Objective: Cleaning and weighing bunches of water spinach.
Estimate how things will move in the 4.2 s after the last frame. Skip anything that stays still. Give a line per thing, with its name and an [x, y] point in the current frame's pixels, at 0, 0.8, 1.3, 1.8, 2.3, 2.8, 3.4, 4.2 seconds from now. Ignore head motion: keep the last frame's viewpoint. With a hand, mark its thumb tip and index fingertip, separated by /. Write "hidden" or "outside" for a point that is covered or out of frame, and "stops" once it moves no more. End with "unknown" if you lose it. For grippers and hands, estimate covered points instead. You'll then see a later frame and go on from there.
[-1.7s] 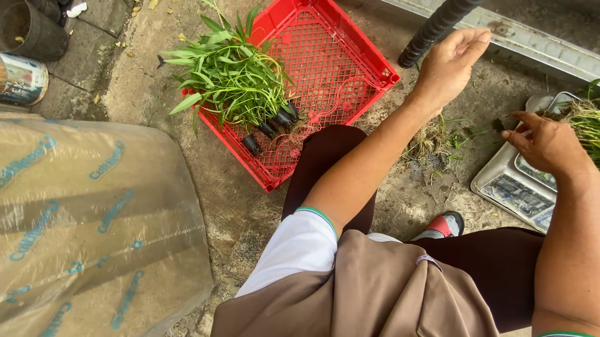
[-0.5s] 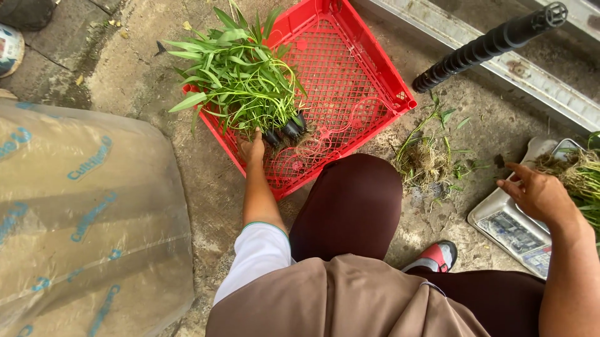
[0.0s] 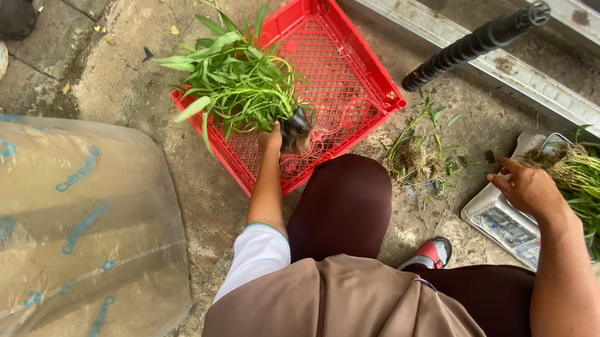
water spinach bunch with black net pots: [242, 86] [253, 113] stops
large bare-rooted water spinach bunch: [579, 183] [579, 183] [579, 183] outside outside outside outside outside
left hand: [279, 119]/[267, 128] [383, 49]/[357, 58] [429, 72]/[408, 66] [443, 80]/[421, 68] [469, 100]/[460, 89] [562, 176]/[574, 149] [593, 211]/[598, 203] outside
right hand: [490, 176]/[501, 160] [572, 202]/[589, 188] outside [594, 188]/[571, 211] [597, 196]/[581, 210] [592, 218]/[567, 219] outside outside

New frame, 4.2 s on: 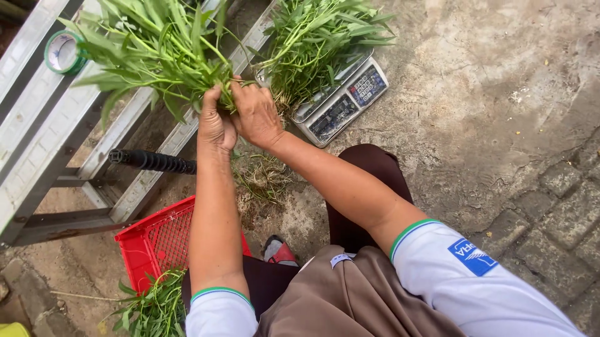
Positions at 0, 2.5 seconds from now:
small bare-rooted water spinach bunch: [169, 56] [180, 145]
left hand: [220, 85]/[226, 78] [186, 150]/[210, 135]
right hand: [232, 109]/[231, 81] [189, 132]/[170, 118]

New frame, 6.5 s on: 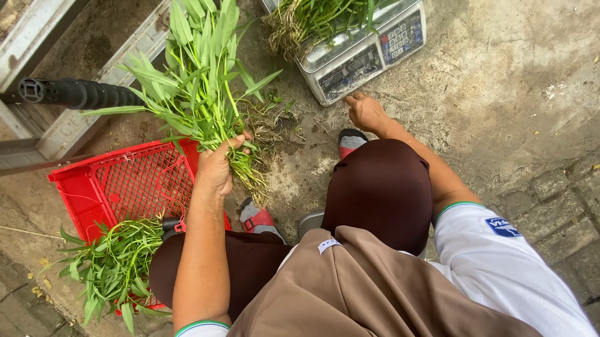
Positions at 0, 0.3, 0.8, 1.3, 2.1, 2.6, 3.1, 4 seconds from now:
large bare-rooted water spinach bunch: [323, 15] [323, 15] [323, 15] [323, 15] [323, 15] [323, 15] [323, 15] outside
small bare-rooted water spinach bunch: [206, 94] [114, 121] outside [80, 298] [127, 233] [141, 221] stops
left hand: [241, 138]/[238, 129] [179, 167]/[165, 142] [27, 307]/[31, 303] [107, 288]/[110, 290] [158, 222]/[158, 238] [160, 194]/[158, 197] [266, 32]/[259, 38] [315, 29]/outside

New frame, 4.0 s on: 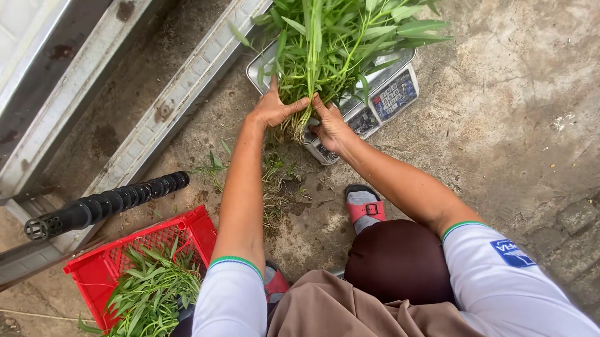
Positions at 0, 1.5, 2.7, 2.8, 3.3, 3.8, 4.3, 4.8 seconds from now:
large bare-rooted water spinach bunch: [333, 47] [332, 50] outside outside outside outside hidden hidden
left hand: [307, 104]/[269, 70] [335, 114]/[326, 128] outside outside outside outside [186, 312]/[196, 314] [219, 297]/[198, 316]
right hand: [317, 96]/[310, 98] [350, 101]/[342, 98] outside outside outside [3, 300]/[18, 271] [161, 275]/[167, 278] [174, 254]/[179, 258]

